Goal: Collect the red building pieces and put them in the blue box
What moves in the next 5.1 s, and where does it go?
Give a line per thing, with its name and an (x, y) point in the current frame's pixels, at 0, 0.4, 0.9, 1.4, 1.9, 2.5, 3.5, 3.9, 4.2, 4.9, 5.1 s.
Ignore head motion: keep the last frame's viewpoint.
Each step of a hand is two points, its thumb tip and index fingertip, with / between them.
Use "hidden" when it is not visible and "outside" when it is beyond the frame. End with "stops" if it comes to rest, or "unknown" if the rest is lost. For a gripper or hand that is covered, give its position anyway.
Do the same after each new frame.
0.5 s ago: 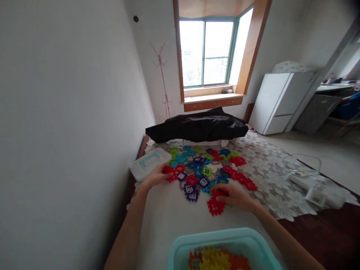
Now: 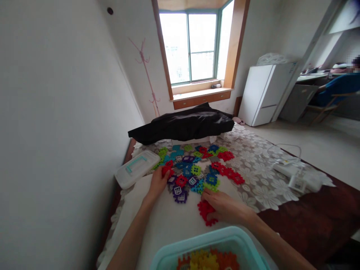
bunch of red building pieces: (168, 170) (168, 170) (170, 172) (163, 168) (173, 165) (200, 179) (202, 181) (200, 182) (203, 182) (206, 195) (208, 192)
red square building piece: (207, 212) (208, 214) (204, 214) (198, 207) (197, 210) (214, 177) (217, 175) (214, 176) (214, 178) (209, 207) (221, 222)
left hand: (170, 170)/(168, 170) (172, 171)/(170, 170) (174, 172)/(172, 173) (166, 166)/(166, 167) (177, 163)/(174, 165) (204, 179)/(203, 175) (205, 185)/(197, 171) (205, 186)/(195, 170) (203, 184)/(197, 171) (209, 190)/(205, 176) (209, 189)/(205, 176)
right hand: (210, 216)/(204, 206) (211, 219)/(204, 206) (206, 221)/(203, 211) (196, 209)/(195, 206) (197, 214)/(193, 211) (213, 174)/(211, 173) (219, 169)/(216, 168) (216, 171)/(213, 167) (215, 172)/(211, 167) (208, 179)/(203, 178) (223, 173)/(210, 172)

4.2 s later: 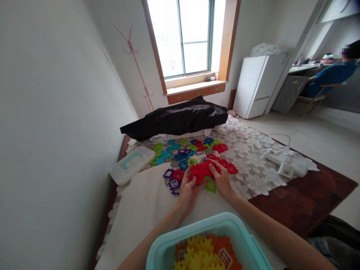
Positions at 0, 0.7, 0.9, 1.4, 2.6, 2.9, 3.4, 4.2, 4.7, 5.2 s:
bunch of red building pieces: (198, 173) (201, 185) (203, 183) (199, 180) (189, 176) (196, 179) (202, 189) (207, 206) (200, 201) (202, 197)
red square building piece: (208, 169) (203, 197) (215, 210) (215, 210) (215, 210) (213, 201) (203, 187) hidden hidden hidden
red square building piece: (178, 175) (178, 175) (178, 175) (178, 175) (178, 175) (178, 175) (178, 175) (178, 175) (186, 170) (194, 165)
left hand: (197, 176)/(191, 164) (204, 180)/(200, 168) (203, 180)/(200, 168) (196, 174)/(195, 165) (186, 173)/(187, 164) (193, 170)/(192, 164) (201, 174)/(204, 171) (212, 192)/(219, 201) (198, 181)/(210, 196) (204, 179)/(217, 188)
right hand: (209, 163)/(205, 159) (202, 171)/(197, 170) (217, 164)/(204, 164) (203, 174)/(197, 169) (221, 215)/(216, 209) (214, 204)/(215, 197) (203, 176)/(204, 182) (201, 178)/(198, 175) unknown

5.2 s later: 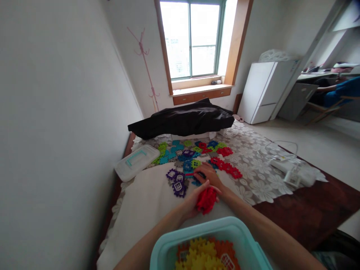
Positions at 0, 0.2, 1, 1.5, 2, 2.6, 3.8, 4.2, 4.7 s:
bunch of red building pieces: (206, 200) (204, 193) (203, 192) (195, 188) (199, 188) stops
red square building piece: (217, 161) (216, 161) (216, 160) (216, 160) (214, 158) (201, 175) hidden hidden hidden
small bunch of red building pieces: (232, 171) (232, 171) (232, 171) (232, 171) (232, 171) (232, 171) (226, 164) (223, 156) (229, 167)
left hand: (208, 181)/(221, 191) (201, 174)/(215, 184) (200, 174)/(206, 176) (190, 170)/(202, 172) (195, 171)/(202, 176) stops
right hand: (194, 175)/(194, 177) (208, 162)/(207, 162) (208, 161)/(207, 168) (220, 160)/(216, 157) (208, 160)/(212, 159) (202, 173)/(201, 172) (225, 167)/(227, 165) (220, 158)/(221, 152) (227, 173)/(228, 169)

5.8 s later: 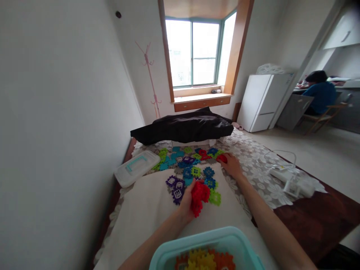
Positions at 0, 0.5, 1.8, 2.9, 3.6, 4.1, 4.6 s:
bunch of red building pieces: (200, 197) (200, 197) (202, 200) (190, 188) outside (223, 263) (219, 268)
small bunch of red building pieces: (222, 159) (221, 160) (222, 159) (222, 158) (234, 231) hidden hidden
left hand: (195, 179)/(203, 182) (196, 179)/(204, 182) (200, 188)/(204, 182) (190, 177)/(200, 174) outside outside (214, 247)/(217, 245)
right hand: (219, 160)/(221, 156) (219, 161)/(217, 156) (223, 163)/(220, 158) (221, 162)/(219, 156) outside/(226, 254) (202, 172)/(197, 165) (198, 152)/(199, 149)

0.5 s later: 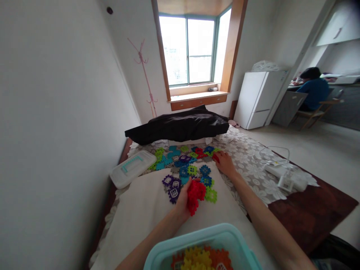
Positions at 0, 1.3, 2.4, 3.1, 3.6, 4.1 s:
bunch of red building pieces: (196, 195) (198, 198) (185, 187) (210, 268) (217, 260) (213, 264)
small bunch of red building pieces: (217, 157) (218, 157) (217, 155) (224, 230) hidden hidden
left hand: (192, 178)/(199, 180) (196, 187)/(199, 180) (185, 176)/(195, 172) outside outside/(225, 266) (208, 245)/(211, 242)
right hand: (215, 159)/(213, 154) (219, 160)/(216, 155) (217, 159)/(215, 154) outside/(217, 252) (196, 170)/(191, 164) (194, 151)/(195, 147)

